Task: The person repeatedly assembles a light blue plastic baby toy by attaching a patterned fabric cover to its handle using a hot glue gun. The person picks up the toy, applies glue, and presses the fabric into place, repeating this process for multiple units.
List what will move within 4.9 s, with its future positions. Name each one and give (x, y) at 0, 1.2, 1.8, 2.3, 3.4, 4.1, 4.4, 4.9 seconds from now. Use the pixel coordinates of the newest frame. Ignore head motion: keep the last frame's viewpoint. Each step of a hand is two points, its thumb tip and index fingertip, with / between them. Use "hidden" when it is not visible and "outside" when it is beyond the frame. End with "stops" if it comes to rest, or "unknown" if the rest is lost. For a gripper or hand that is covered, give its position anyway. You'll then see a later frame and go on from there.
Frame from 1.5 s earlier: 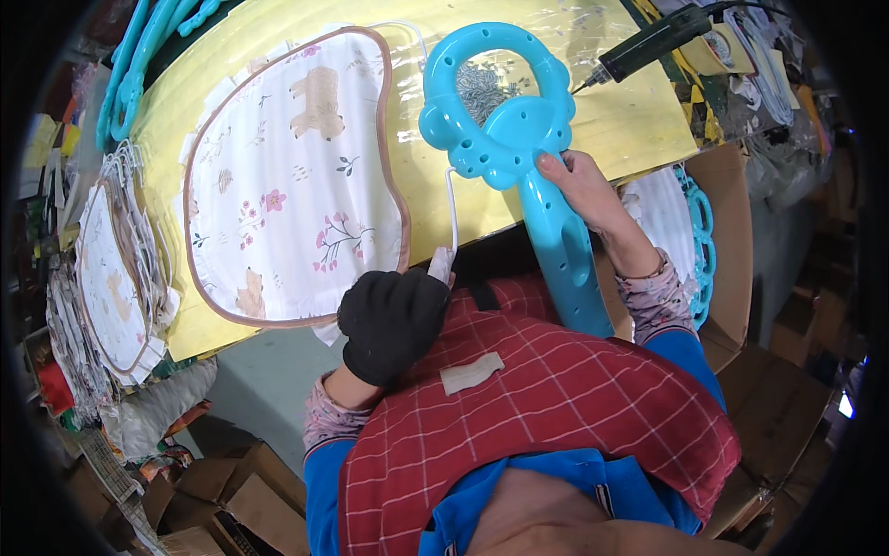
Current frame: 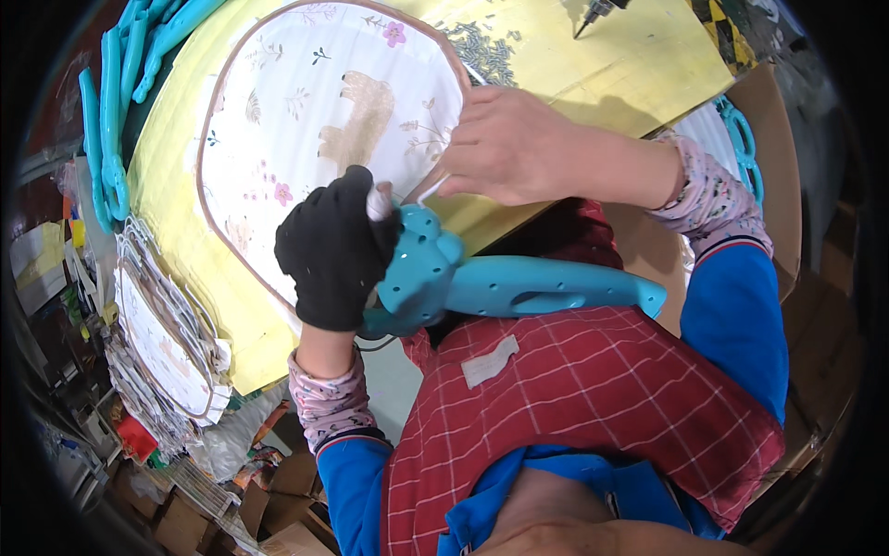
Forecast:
light blue plastic ring handle: (461, 282) (470, 203) (470, 203) (470, 203) (470, 203) (475, 179) stops
white patterned fabric canopy: (326, 132) (300, 144) stops
black electric screwdriver: (606, 6) (606, 6) (606, 6) (606, 6) (606, 6) outside (664, 17) (625, 2)
left hand: (385, 182)/(365, 203) (484, 31)/(487, 1) (404, 264)/(388, 269) (405, 249)/(391, 252) (397, 274)/(397, 237) (528, 222)/(555, 207) (536, 233)/(566, 218) (537, 239)/(557, 221)
right hand: (453, 192)/(466, 168) (522, 39)/(526, 35) (499, 64)/(501, 61) (484, 88)/(474, 90) outside outside (689, 55)/outside (533, 78)/outside

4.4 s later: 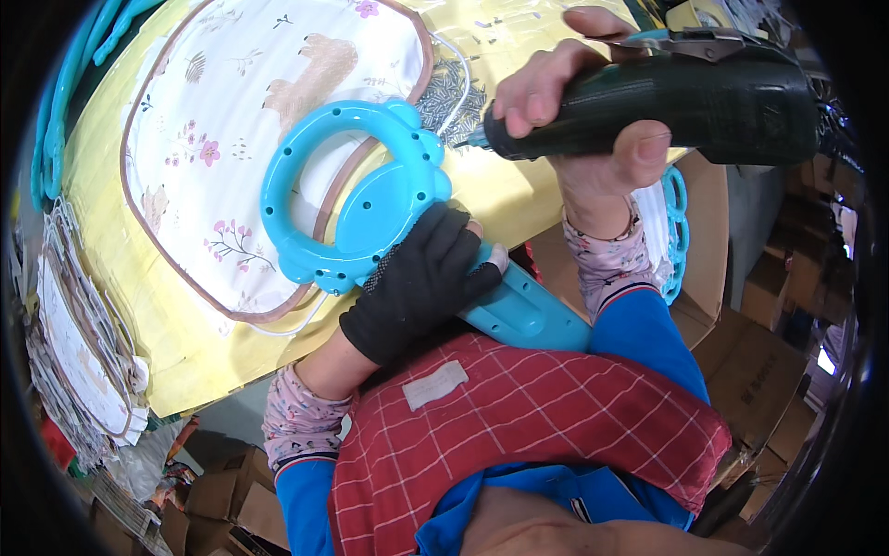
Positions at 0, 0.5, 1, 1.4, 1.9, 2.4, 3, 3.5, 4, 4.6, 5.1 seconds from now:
light blue plastic ring handle: (420, 211) (420, 213) (414, 226) (415, 221) (415, 223) (441, 210) (403, 201) (548, 215) (675, 199) hidden hidden
white patterned fabric canopy: (243, 146) (243, 146) (243, 146) (243, 146) (243, 146) (243, 146) (218, 71) (610, 164) (628, 197) (629, 231) hidden
black electric screwdriver: (653, 106) (622, 98) (205, 539) (197, 529) (184, 471) outside (627, 7) stops
light blue plastic ring handle: hidden hidden hidden hidden hidden hidden hidden hidden outside outside (233, 232)
left hand: (469, 268)/(501, 257) (470, 275)/(492, 260) (492, 239)/(492, 180) (480, 228)/(485, 195) (478, 234)/(483, 206) (238, 272)/(190, 275) (134, 196)/(142, 180) (526, 139)/(551, 104) (322, 103)/(341, 56) outside (442, 375)/(451, 355)
right hand: (671, 151)/(568, 15) (530, 144)/(469, 38) (378, 360)/(289, 227) (357, 378)/(252, 234) (305, 310)/(265, 250) outside (532, 316)/(514, 269) (557, 262)/(556, 223) (617, 196)/(613, 188) (648, 216)/(645, 209) (315, 106)/(309, 121)

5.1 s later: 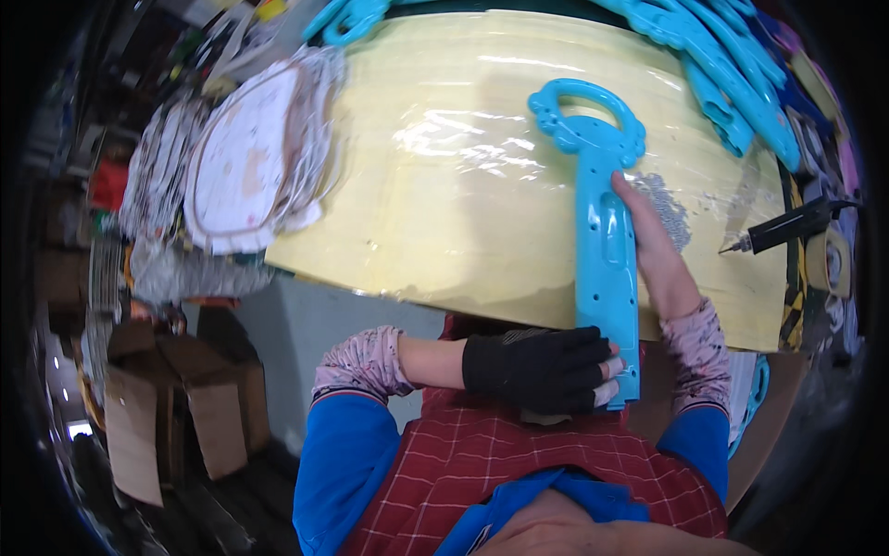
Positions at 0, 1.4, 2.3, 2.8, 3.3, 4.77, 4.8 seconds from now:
light blue plastic ring handle: (604, 208) (674, 321) (686, 309) (663, 312) (656, 304) (582, 330) (587, 327)
white patterned fabric canopy: (246, 160) (545, 197) (500, 206) (493, 205) (488, 185) (540, 163) (531, 161)
left hand: (581, 402)/(605, 386) (568, 328)/(589, 309) (559, 337)/(578, 311) (559, 338)/(554, 339) (544, 323)/(557, 306) (576, 221)/(556, 223) (582, 220)/(563, 220)
right hand: (612, 185)/(592, 190) (675, 297)/(656, 298) (686, 292)/(677, 297) (666, 292)/(652, 300) (646, 294)/(639, 286) (592, 267)/(603, 257) (597, 265)/(605, 251)

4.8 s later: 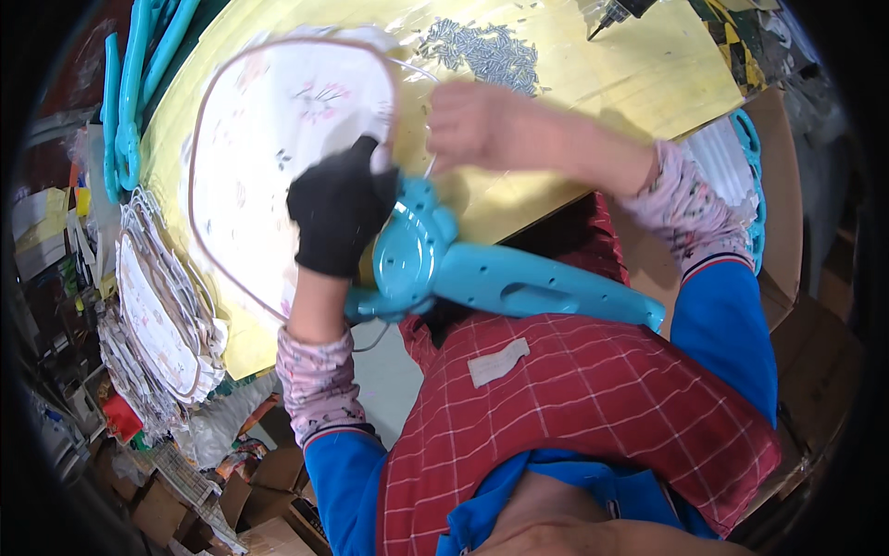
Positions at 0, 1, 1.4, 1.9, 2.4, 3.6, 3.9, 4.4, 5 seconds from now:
black electric screwdriver: (628, 7) (628, 7) (628, 7) (628, 7) (628, 7) outside outside (411, 25) (316, 217)
light blue plastic ring handle: (456, 271) (445, 242) (445, 242) (445, 242) (445, 242) (466, 176) (466, 177) (475, 174) (468, 205)
left hand: (383, 148)/(373, 159) (314, 173)/(307, 159) (379, 304)/(368, 305) (396, 288)/(385, 285) (391, 293)/(389, 278) (527, 235)/(561, 216) (526, 237)/(560, 215) (534, 218)/(552, 203) (532, 211)/(531, 181)
right hand: (446, 169)/(444, 149) (476, 81)/(484, 72) (481, 75)/(489, 68) (469, 106)/(462, 97) (457, 143)/(427, 141) (561, 16)/outside (516, 31)/outside (418, 119)/(347, 29) (342, 288)/(341, 253)

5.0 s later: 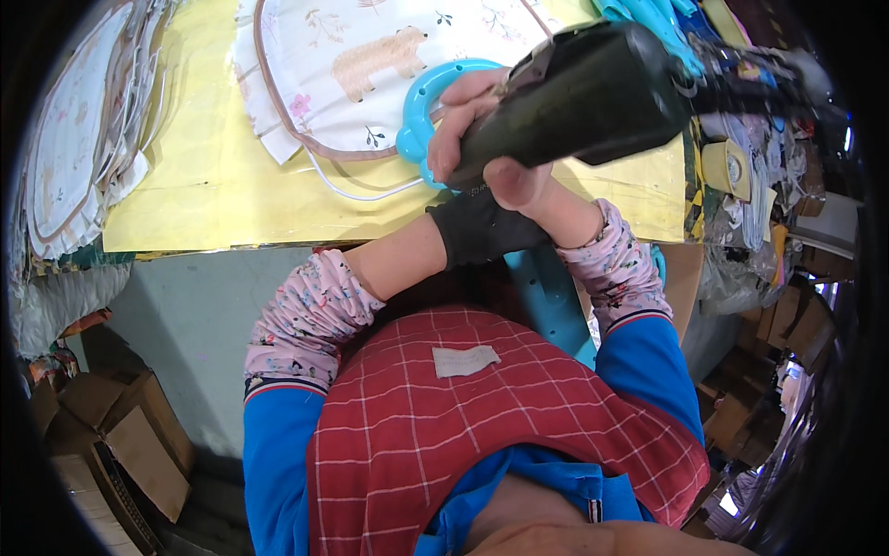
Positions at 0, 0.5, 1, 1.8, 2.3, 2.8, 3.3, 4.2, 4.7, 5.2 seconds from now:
black electric screwdriver: (576, 104) (702, 119) (701, 131) stops
light blue plastic ring handle: (500, 195) (512, 200) (501, 189) (672, 313) hidden hidden hidden hidden hidden hidden
white patterned fabric canopy: (382, 63) (382, 63) outside (634, 319) (649, 298) hidden hidden hidden hidden hidden
light blue plastic ring handle: hidden hidden hidden outside outside (528, 102) (573, 216) (574, 215) (525, 200) (518, 227)
white patterned fabric canopy: (67, 146) (67, 146) (67, 146) (67, 146) (67, 146) (67, 146) (67, 142) (348, 76) (392, 26) (411, 35)
left hand: (557, 223)/(562, 204) (315, 153)/(275, 128) outside (555, 55)/(579, 28) outside (346, 185)/(324, 158) (126, 141)/(115, 126) (442, 237)/(456, 208) (458, 125)/(468, 97) (483, 123)/(450, 119)
right hand: (484, 167)/(452, 146) (698, 108)/(684, 100) (534, 315)/(523, 301) (608, 334)/(605, 324) (629, 289)/(625, 280) (541, 203)/(565, 91) (583, 206)/(556, 195) (561, 195)/(543, 186) (519, 159)/(535, 141) (520, 163)/(540, 160)

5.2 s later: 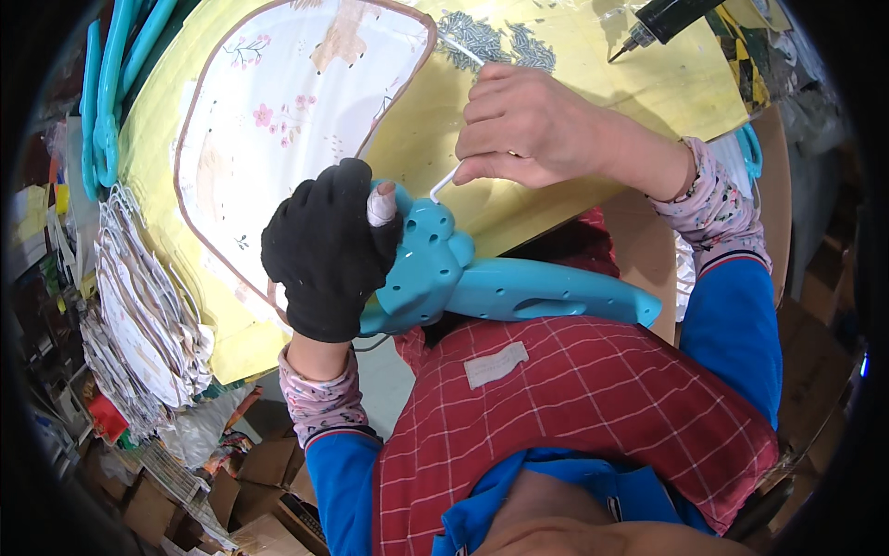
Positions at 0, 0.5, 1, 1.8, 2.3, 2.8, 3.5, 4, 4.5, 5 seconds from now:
black electric screwdriver: (674, 14) (674, 14) (674, 14) (674, 14) (674, 14) (674, 14) (644, 24) (633, 35) (397, 297) (400, 248)
light blue plastic ring handle: (469, 285) (479, 243) (484, 227) (484, 227) (484, 227) (484, 227) (477, 183) (477, 187) (483, 203) (466, 222)
white patterned fabric canopy: (285, 125) (265, 133) (286, 126) stops
left hand: (386, 180)/(362, 190) (425, 92)/(406, 105) (456, 84)/(471, 58) (373, 294)/(349, 298) (392, 285)/(377, 290) (413, 282)/(386, 254) (524, 236)/(551, 218) (522, 240)/(551, 218) (545, 191)/(534, 149) (527, 207)/(527, 172)
right hand: (463, 179)/(489, 154) (481, 109)/(471, 98) (573, 92)/(575, 84) (485, 114)/(483, 113) (492, 104)/(484, 95) outside/(763, 4) (668, 22)/outside (609, 103)/outside (417, 349)/(334, 216) (388, 326)/(378, 283)

